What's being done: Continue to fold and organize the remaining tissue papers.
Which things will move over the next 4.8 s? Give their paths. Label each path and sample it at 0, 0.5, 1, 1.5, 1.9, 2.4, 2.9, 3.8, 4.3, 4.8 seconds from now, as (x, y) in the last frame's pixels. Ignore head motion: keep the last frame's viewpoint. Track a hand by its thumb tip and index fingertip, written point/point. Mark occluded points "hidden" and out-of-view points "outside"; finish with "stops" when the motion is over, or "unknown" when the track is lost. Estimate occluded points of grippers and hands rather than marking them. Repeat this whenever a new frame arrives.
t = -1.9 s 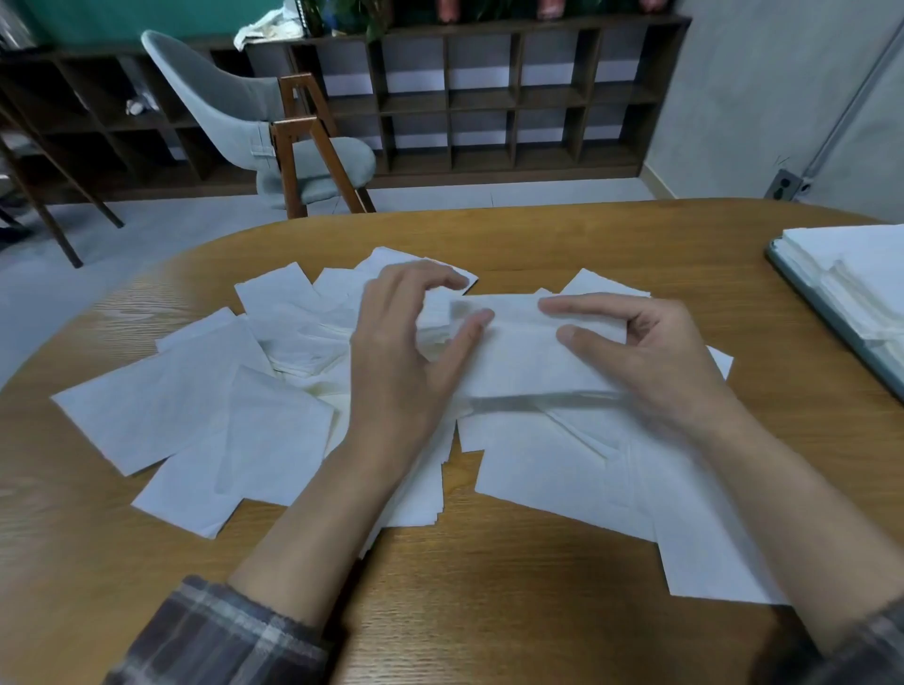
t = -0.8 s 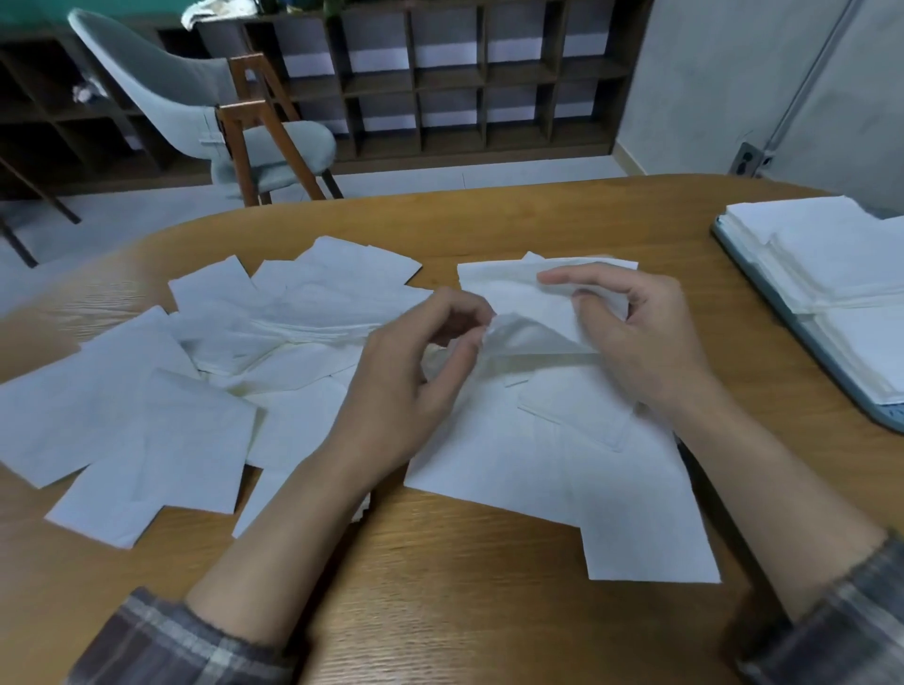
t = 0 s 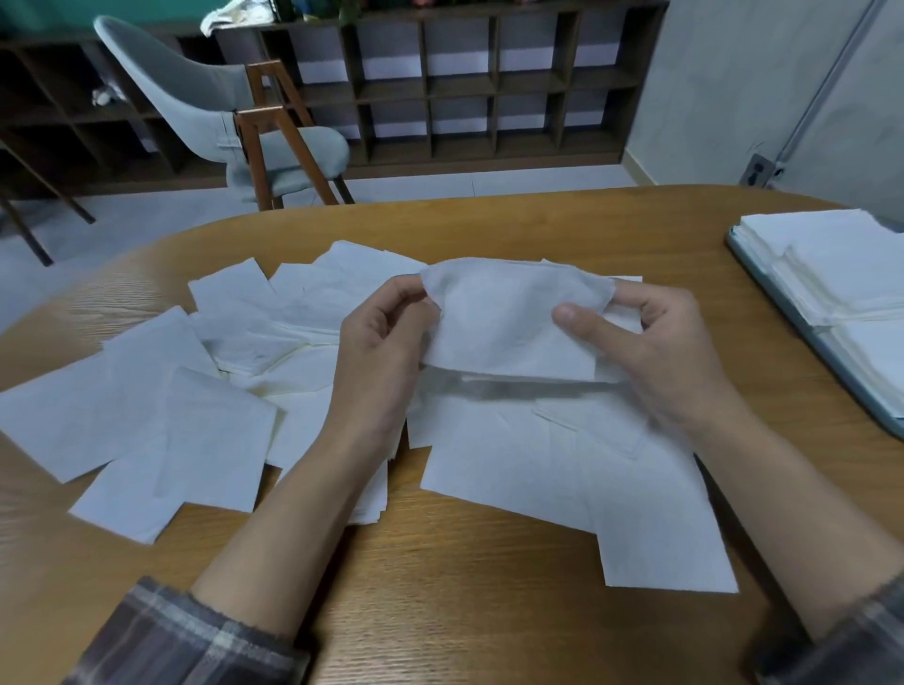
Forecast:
stack of white tissues: (558, 331) (525, 337) (514, 347) (532, 338) (545, 330) (616, 321) (627, 312) (593, 348) (603, 350) (613, 323)
white tissue: (514, 319) (496, 340) (513, 344) (532, 338) (545, 331) (619, 322) (633, 312) hidden hidden hidden
white tissue: (596, 411) (596, 411) (596, 411) (596, 411) (596, 411) (609, 415) (620, 400) (590, 347) (600, 346) (611, 323)
left hand: (428, 305)/(457, 299) (468, 315)/(459, 292) (488, 324)/(470, 296) (509, 328)/(466, 269) (524, 343)/(477, 267) (640, 435)/(626, 415) (586, 386)/(604, 393) (568, 335)/(539, 286) (565, 319)/(523, 274) (642, 452)/(625, 402)
right hand: (567, 313)/(555, 304) (583, 314)/(535, 303) (541, 341)/(538, 268) (559, 328)/(578, 227) (567, 325)/(552, 299) (647, 323)/(615, 288) (659, 318)/(631, 281) (613, 333)/(598, 314) (625, 326)/(651, 235) (635, 323)/(621, 295)

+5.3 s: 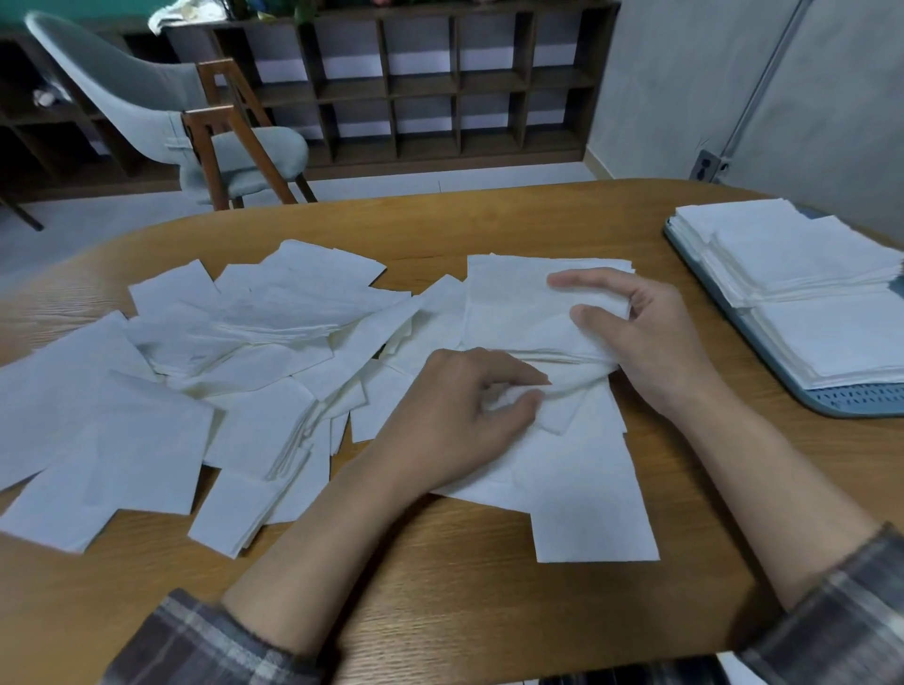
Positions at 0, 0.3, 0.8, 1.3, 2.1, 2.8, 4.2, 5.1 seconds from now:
stack of white tissues: (545, 306) (548, 296) (522, 340) (528, 334) (548, 312) (529, 318) (558, 303) (529, 302)
white tissue: (544, 381) (537, 351) (519, 332) (526, 331) (547, 312) hidden hidden hidden
white tissue: hidden (539, 406) (539, 406) (539, 406) (539, 406) (522, 318) (558, 303) (523, 292)
white tissue: (588, 493) (588, 493) (588, 493) (588, 493) (588, 493) (588, 493) (588, 493) (560, 356)
left hand: (529, 389)/(542, 376) (487, 353)/(503, 349) (478, 324)/(465, 294) (503, 327)/(456, 266) (568, 436)/(553, 397) (447, 288)/(456, 298) (555, 409)/(578, 374) (519, 354)/(515, 359)
right hand: (579, 308)/(556, 278) (580, 306)/(557, 277) (537, 319)/(529, 303) (542, 321)/(572, 230) (574, 310)/(552, 284) (602, 267)/(553, 282) (579, 306)/(564, 283) (628, 245)/(540, 300)

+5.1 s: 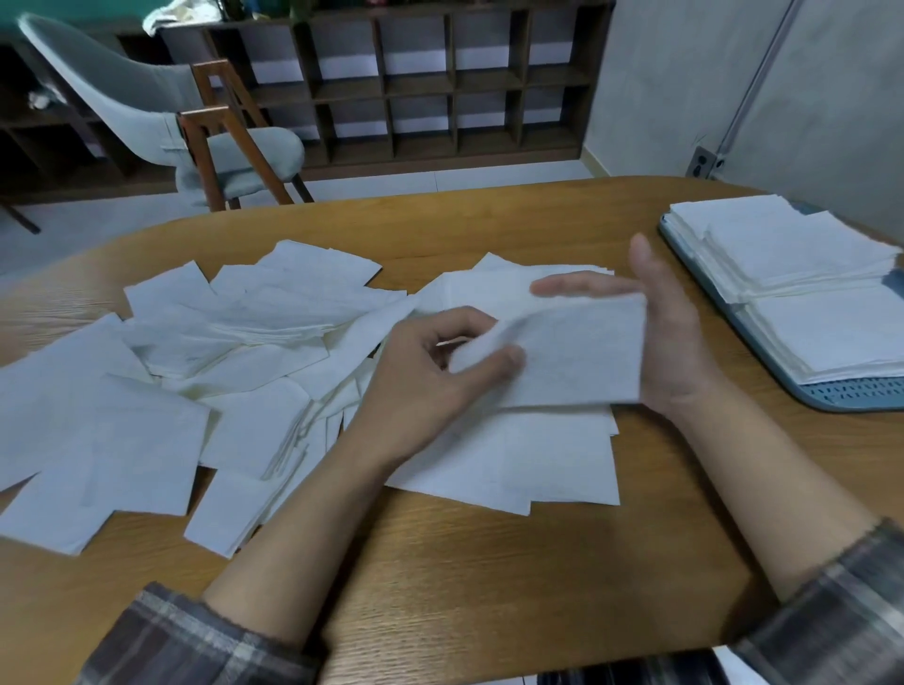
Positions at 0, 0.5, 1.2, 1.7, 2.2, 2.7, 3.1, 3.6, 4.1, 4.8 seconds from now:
stack of white tissues: (523, 299) (517, 345) (521, 332) (538, 318) (539, 317) (545, 314) (543, 309) (508, 351) (512, 346) (523, 338)
white tissue: (554, 353) (514, 345) (520, 332) (538, 318) (539, 317) (545, 314) (542, 309) hidden hidden hidden
white tissue: (562, 452) (562, 452) (562, 452) (562, 444) (555, 421) (545, 405) (533, 389) (504, 349) (511, 346) (522, 338)
left hand: (513, 351)/(509, 356) (481, 326)/(459, 297) (492, 337)/(460, 276) (588, 486)/(582, 465) (556, 415)/(552, 418) (503, 414)/(554, 427) (538, 405)/(557, 400) (485, 337)/(494, 321) (476, 320)/(477, 309) (488, 338)/(472, 274)
right hand: (620, 241)/(534, 298) (532, 326)/(526, 298) (540, 325)/(528, 301) (559, 312)/(545, 283) (561, 314)/(547, 285) (570, 306)/(550, 281) (576, 306)/(551, 279) (530, 323)/(515, 305) (523, 324)/(535, 239) (541, 331)/(523, 309)

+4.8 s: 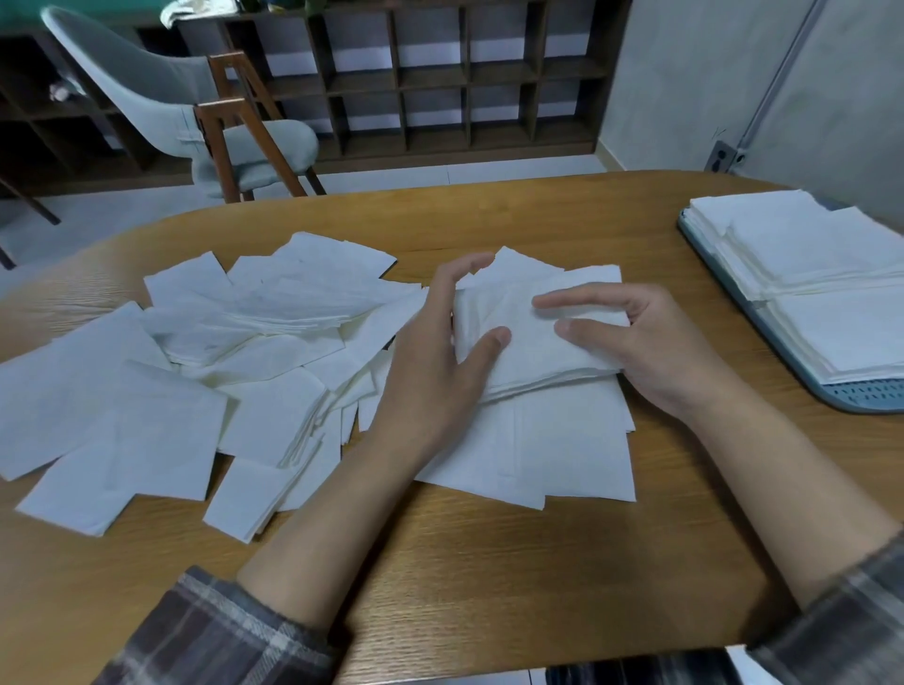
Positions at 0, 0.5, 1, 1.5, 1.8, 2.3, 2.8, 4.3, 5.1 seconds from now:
stack of white tissues: (540, 332) (555, 312) (556, 314) (557, 314) (557, 310) (554, 299) (536, 337) (547, 314) (558, 302)
white tissue: (540, 332) (555, 312) (556, 314) (556, 314) (556, 311) (554, 299) hidden hidden hidden
white tissue: (576, 443) (578, 442) (576, 420) (567, 432) (556, 423) (538, 381) (534, 347) (547, 314) (559, 302)
white tissue: hidden hidden hidden hidden hidden (572, 451) (572, 451) (569, 439) (533, 382)
left hand: (505, 332)/(490, 267) (596, 484)/(597, 461) (574, 434)/(607, 407) (593, 425)/(591, 421) (559, 378)/(559, 391) (521, 387)/(554, 377) (499, 331)/(518, 317) (603, 466)/(597, 455) (567, 390)/(554, 388)
right hand: (558, 326)/(541, 303) (578, 311)/(560, 288) (578, 310)/(559, 290) (580, 310)/(559, 285) (585, 311)/(561, 275) (583, 303)/(563, 264) (576, 287)/(528, 297) (567, 317)/(548, 287) (584, 303)/(562, 274)

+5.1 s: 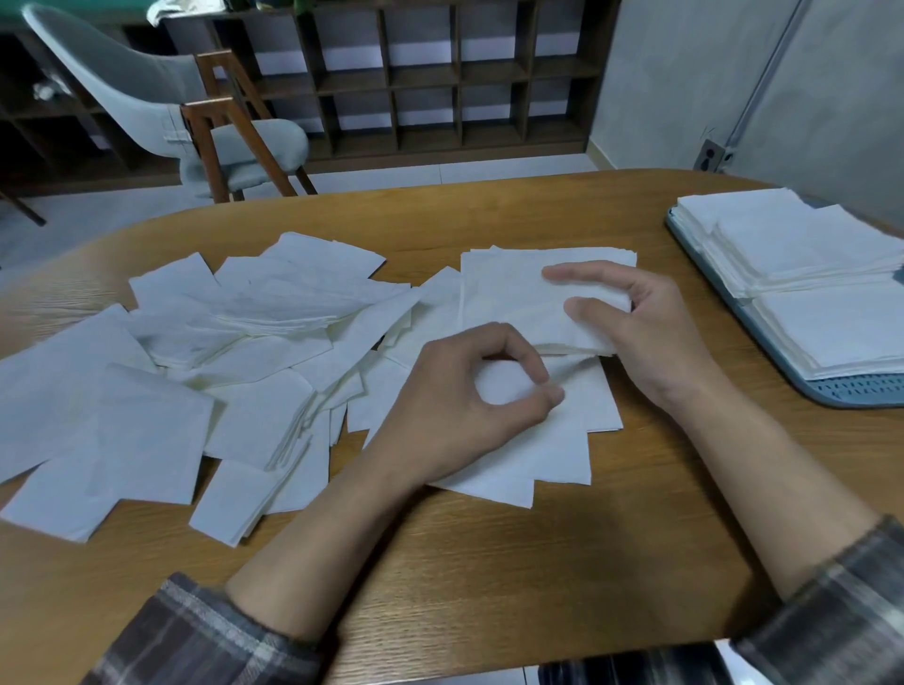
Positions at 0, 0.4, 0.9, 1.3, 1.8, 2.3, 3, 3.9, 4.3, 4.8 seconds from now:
stack of white tissues: (545, 301) (528, 336) (511, 346) (522, 325) (534, 314) (535, 313) (522, 310) (525, 325) (510, 316) (540, 305)
white tissue: (520, 381) (523, 336) (510, 343) (522, 325) (534, 314) (535, 313) hidden hidden hidden hidden
white tissue: (551, 448) (551, 448) (551, 448) (551, 448) (551, 448) (525, 405) (530, 349) (521, 326) (506, 318) (537, 306)
left hand: (554, 388)/(541, 386) (494, 322)/(491, 308) (485, 323)/(489, 309) (482, 293)/(469, 273) (525, 357)/(511, 297) (539, 393)/(541, 388) (484, 344)/(509, 331) (471, 301)/(458, 276) (464, 309)/(440, 256) (560, 422)/(557, 418)
right hand: (571, 302)/(549, 273) (580, 271)/(516, 296) (529, 319)/(515, 279) (548, 302)/(571, 219) (556, 312)/(540, 279) (559, 311)/(539, 281) (581, 265)/(526, 291) (539, 304)/(557, 220) (547, 305)/(531, 264) (564, 304)/(548, 279)

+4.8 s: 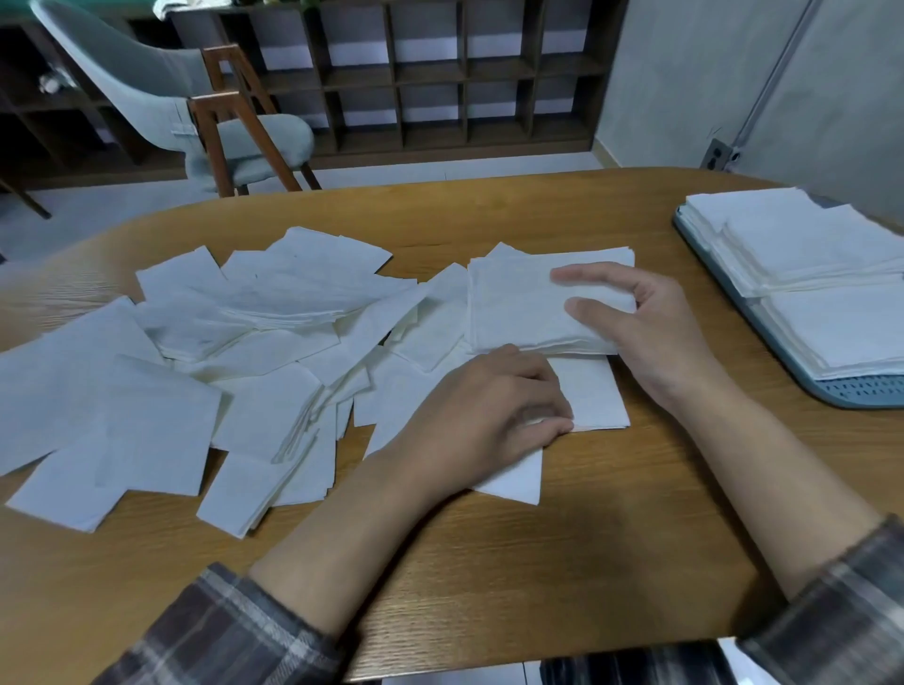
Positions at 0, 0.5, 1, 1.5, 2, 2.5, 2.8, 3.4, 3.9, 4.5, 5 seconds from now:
stack of white tissues: (548, 302) (549, 303) (548, 304) (549, 303) (551, 300) (565, 284) (566, 286) (561, 291) (554, 294) (536, 288) (514, 344)
white tissue: (548, 302) (549, 303) (548, 304) (549, 303) (552, 300) (566, 284) (568, 286) (563, 291) (556, 294) (538, 285) hidden
white tissue: (572, 394) (572, 394) (559, 403) (557, 405) (554, 402) (562, 414) (570, 425) (568, 439) (549, 426) (557, 375) (516, 346)
left hand: (568, 419)/(564, 415) (572, 419)/(576, 415) (581, 435)/(616, 417) (588, 411)/(583, 412) (569, 405)/(555, 389) (534, 427)/(572, 418) (566, 455)/(573, 459) (591, 469)/(580, 447) (554, 417)/(556, 420) (519, 353)/(538, 346) (501, 311)/(487, 274)
right hand: (572, 301)/(557, 276) (572, 302)/(556, 277) (573, 302)/(555, 277) (579, 301)/(557, 274) (583, 297)/(560, 272) (602, 282)/(582, 254) (600, 283)/(580, 257) (593, 289)/(571, 264) (588, 293)/(565, 267) (610, 260)/(550, 285) (530, 322)/(521, 320)

